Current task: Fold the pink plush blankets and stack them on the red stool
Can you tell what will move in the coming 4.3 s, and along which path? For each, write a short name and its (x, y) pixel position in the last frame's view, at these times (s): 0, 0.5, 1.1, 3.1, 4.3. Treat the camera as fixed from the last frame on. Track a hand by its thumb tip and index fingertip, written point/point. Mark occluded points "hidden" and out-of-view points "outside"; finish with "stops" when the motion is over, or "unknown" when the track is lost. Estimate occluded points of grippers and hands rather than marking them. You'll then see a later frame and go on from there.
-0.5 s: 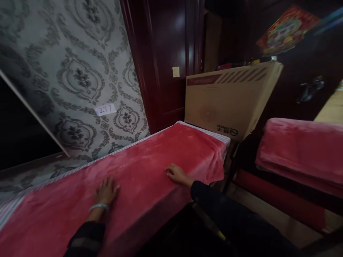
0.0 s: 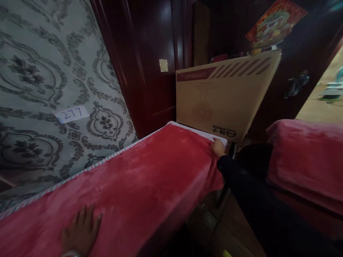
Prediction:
pink plush blanket: (131, 189) (134, 189) (137, 189) (142, 198) (127, 207)
left hand: (95, 218)/(93, 205) (98, 231)/(95, 202) (94, 227)/(89, 210) outside/(53, 255) unknown

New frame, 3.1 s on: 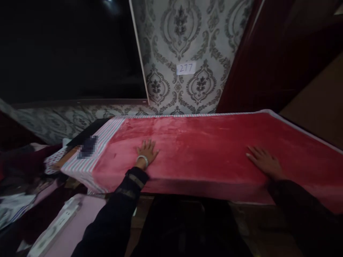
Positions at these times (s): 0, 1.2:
pink plush blanket: (206, 151) (193, 149)
right hand: (250, 154)/(247, 149) (238, 152)/(238, 142)

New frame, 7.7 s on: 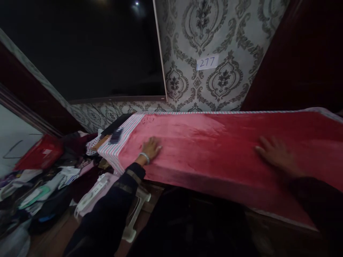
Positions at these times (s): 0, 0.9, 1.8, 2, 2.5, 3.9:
pink plush blanket: (222, 150) (207, 147) (205, 146) (203, 144) (206, 142) (217, 143)
left hand: (160, 148)/(159, 141) (165, 146)/(160, 138) (187, 150)/(185, 142) (184, 146)/(183, 139) (188, 132)/(186, 127) (184, 138)/(185, 128)

